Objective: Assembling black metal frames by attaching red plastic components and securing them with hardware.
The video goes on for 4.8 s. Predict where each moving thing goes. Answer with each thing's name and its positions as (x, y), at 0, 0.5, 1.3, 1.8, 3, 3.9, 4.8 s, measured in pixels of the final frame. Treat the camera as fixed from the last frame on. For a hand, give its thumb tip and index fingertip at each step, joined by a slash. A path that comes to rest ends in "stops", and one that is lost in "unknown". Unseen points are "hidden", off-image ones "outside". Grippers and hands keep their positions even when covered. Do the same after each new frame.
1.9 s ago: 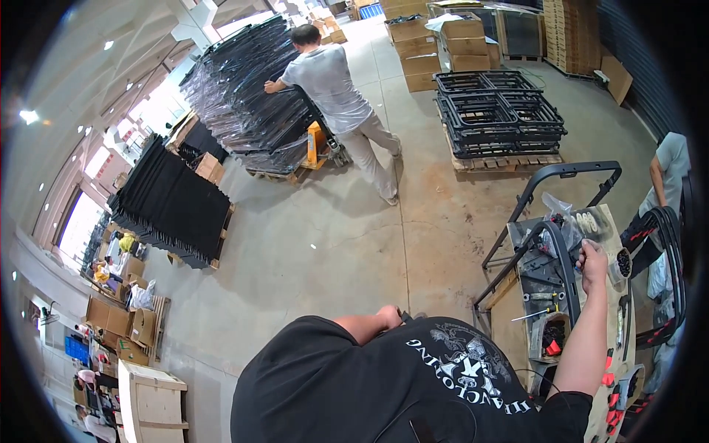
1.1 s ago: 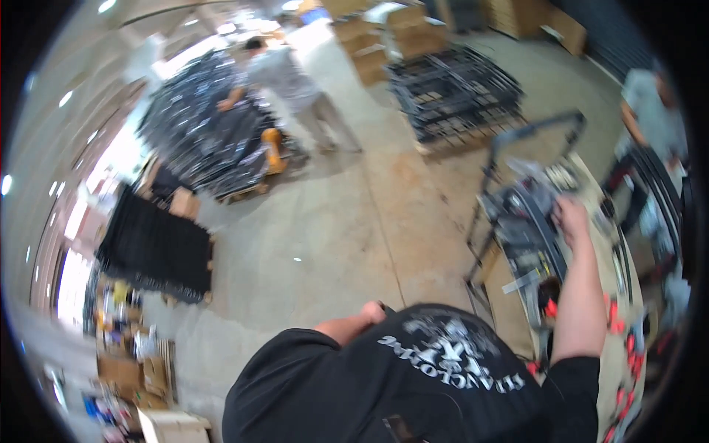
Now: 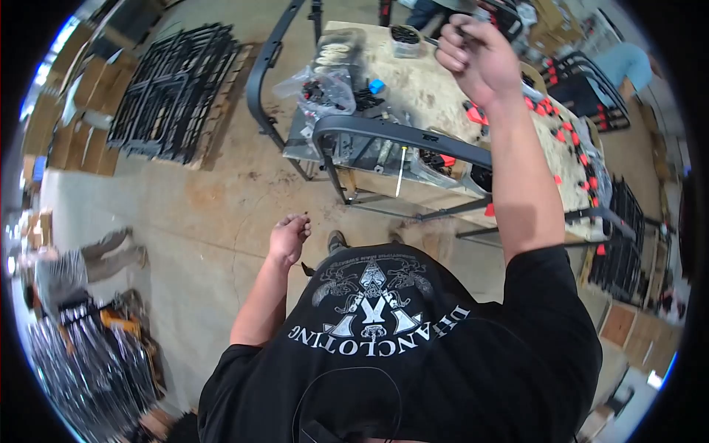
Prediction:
red and black plastic component: hidden hidden hidden (383, 196) (326, 188) stops
small black bolt: (305, 215) (314, 184) (309, 211) (310, 172) (313, 169) (319, 167) (319, 175)
left hand: (303, 217)/(304, 216) (309, 185)/(311, 185) (302, 210)/(306, 210) (302, 168)/(306, 173) (307, 167)/(311, 169) (317, 163)/(318, 170) (320, 169)/(320, 175)
right hand: (468, 30)/(459, 33) (454, 202)/(450, 214) (445, 160)/(447, 159) (383, 174)/(376, 188) (315, 194)/(330, 190) (317, 187)/(329, 180) (317, 187)/(329, 180)

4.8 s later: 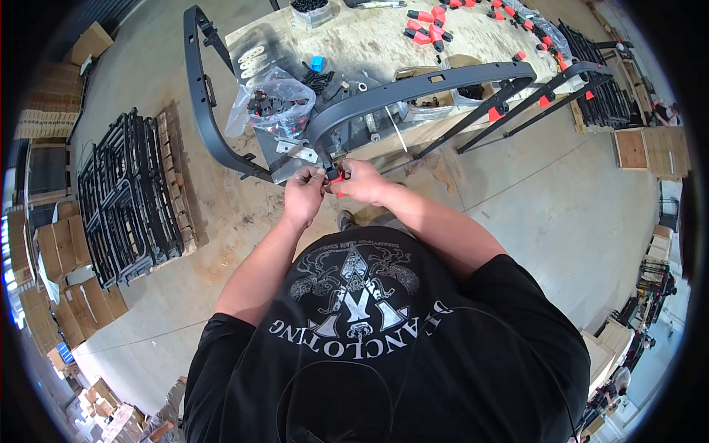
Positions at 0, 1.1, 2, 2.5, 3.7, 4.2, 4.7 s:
left hand: (322, 172)/(325, 177) (346, 187)/(352, 180) (325, 172)/(316, 178) stops
right hand: (330, 190)/(335, 176) (356, 183)/(354, 186) (338, 165)/(337, 163) (333, 159)/(337, 171) (337, 148)/(338, 173) (333, 158)/(330, 166) (389, 135)/(393, 143)

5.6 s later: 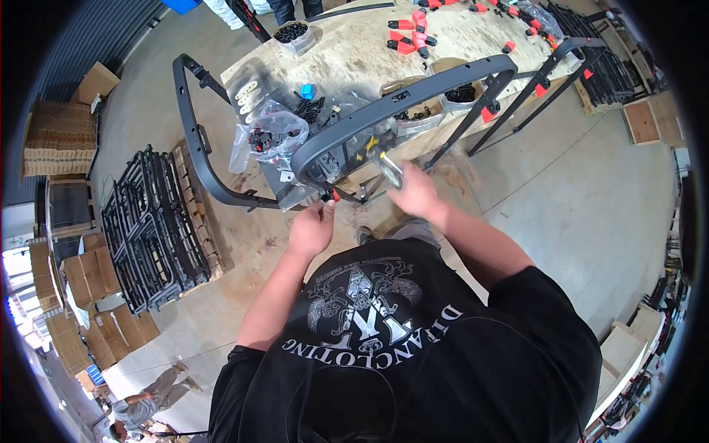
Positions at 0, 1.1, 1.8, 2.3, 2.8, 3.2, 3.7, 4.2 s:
yellow and black T-handle hex key: (373, 148) (303, 229) (315, 224) (322, 229) (324, 234) (318, 239) stops
metal ratchet wrench: (392, 173) (423, 185) (454, 188) (420, 205) (359, 194) (350, 218) (353, 222) (355, 225)
left hand: (333, 204)/(325, 211) (305, 232)/(302, 230) (297, 206)/(300, 204) (306, 199)/(310, 200) (310, 195)/(313, 195) (312, 194)/(311, 199) stops
right hand: (390, 188)/(399, 168) (424, 202)/(425, 195) (453, 203)/(454, 198) (418, 221)/(424, 216) (356, 203)/(359, 194) (336, 209)/(340, 212) (340, 212)/(346, 211) (341, 213)/(343, 215)

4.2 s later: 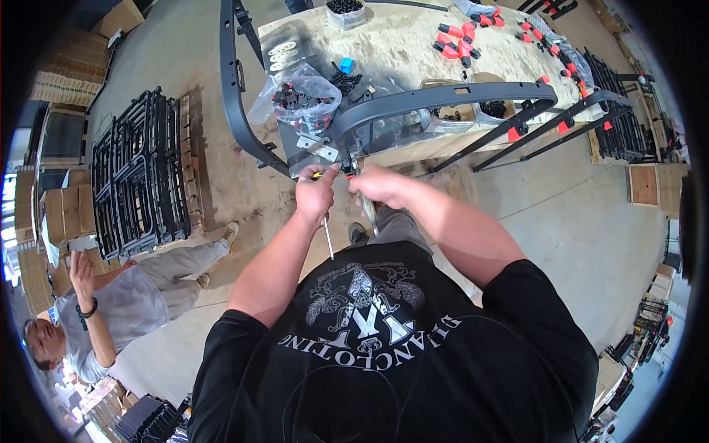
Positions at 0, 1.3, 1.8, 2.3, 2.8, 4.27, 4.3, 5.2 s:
yellow and black T-handle hex key: (325, 216) (322, 212) (321, 214) (323, 215) (328, 213) (324, 192) (324, 194) (325, 200)
metal ratchet wrench: (368, 207) (366, 200) (364, 208) (363, 198) (365, 185) (364, 187) (364, 188) (423, 187)
left hand: (336, 165)/(330, 171) (339, 164)/(331, 170) (334, 168)/(327, 174) (335, 165)/(327, 170) (337, 166)/(332, 172) (346, 203)/(336, 202) (346, 202)/(335, 200) (342, 171)/(335, 181)
right hand: (356, 191)/(356, 195) (363, 187)/(364, 187) (356, 196)/(359, 201) (356, 197)/(358, 206) (360, 193)/(369, 189) (364, 205)/(374, 193) (364, 206)/(374, 193) (417, 195)/(417, 194)

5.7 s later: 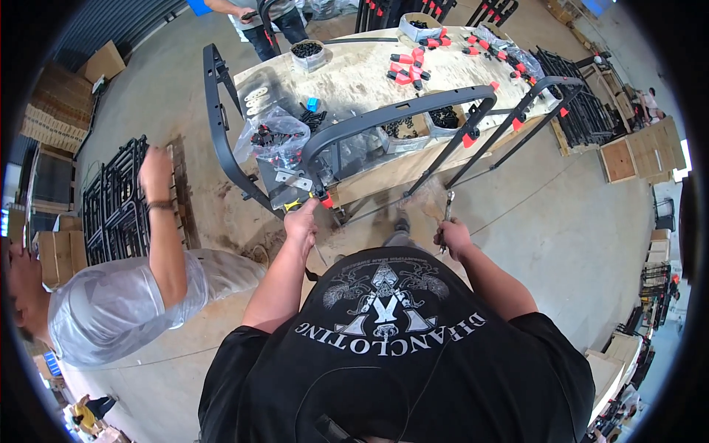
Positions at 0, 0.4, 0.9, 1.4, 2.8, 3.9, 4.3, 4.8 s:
black U-shaped metal frame: (393, 112) (393, 112) (383, 113) (377, 123) (381, 115) (381, 115) (402, 111) (410, 107)
red and black plastic component: (326, 200) (326, 200) (303, 197) (305, 201) (323, 200) stops
yellow and black T-handle hex key: (308, 229) (288, 245) (312, 222) hidden (487, 133) (480, 135) (474, 137) (479, 132)
metal ratchet wrench: (446, 218) (449, 191) (481, 187) (480, 185) (471, 137) (462, 163) (473, 154) (481, 163)
left hand: (315, 200)/(311, 208) (285, 211)/(282, 221) (316, 192)/(295, 195) (318, 198)/(301, 205) (483, 149)/(481, 146) (470, 148)/(460, 144) (477, 141)/(474, 141) (481, 148)/(477, 146)
right hand: (439, 225)/(440, 224) (449, 201)/(448, 202) (482, 197)/(480, 197) (484, 197)/(481, 197) (480, 137)/(465, 136) (481, 128)/(476, 132) (479, 128)/(470, 134) (482, 123)/(476, 132)

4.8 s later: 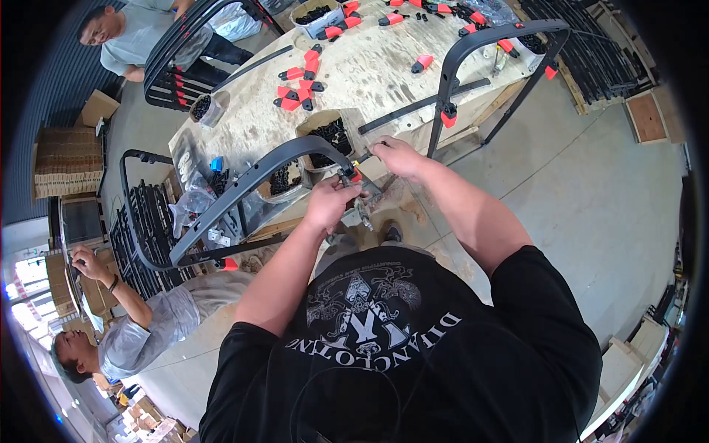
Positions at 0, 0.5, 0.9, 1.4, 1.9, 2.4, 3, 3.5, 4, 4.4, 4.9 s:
yellow and black T-handle hex key: (374, 154) (373, 159) (382, 172) (393, 179) (396, 179) (397, 180) (388, 168) (385, 165) (378, 160) (382, 168) (383, 163)
metal ratchet wrench: (361, 208) (351, 186) (325, 179) (363, 211) (360, 204) (368, 207) (364, 209) (366, 205) (364, 204) (367, 207) (287, 200)
left hand: (359, 190)/(360, 183) (348, 174)/(353, 183) (346, 180)/(350, 188) (364, 195)/(363, 198) (360, 184)/(362, 186) (365, 197)/(360, 197) (366, 188)/(363, 194) (366, 189)/(360, 194) (366, 192)/(359, 197) (369, 192)/(357, 190) (300, 198)/(298, 196)
right hand: (372, 143)/(376, 151) (373, 146)/(376, 154) (369, 146)/(373, 154) (356, 159)/(385, 153) (357, 159)/(384, 154) (355, 159)/(382, 154) (356, 160)/(376, 152) (357, 159)/(382, 149) (376, 188)/(385, 182) (379, 200)/(384, 203) (385, 181)/(386, 179)

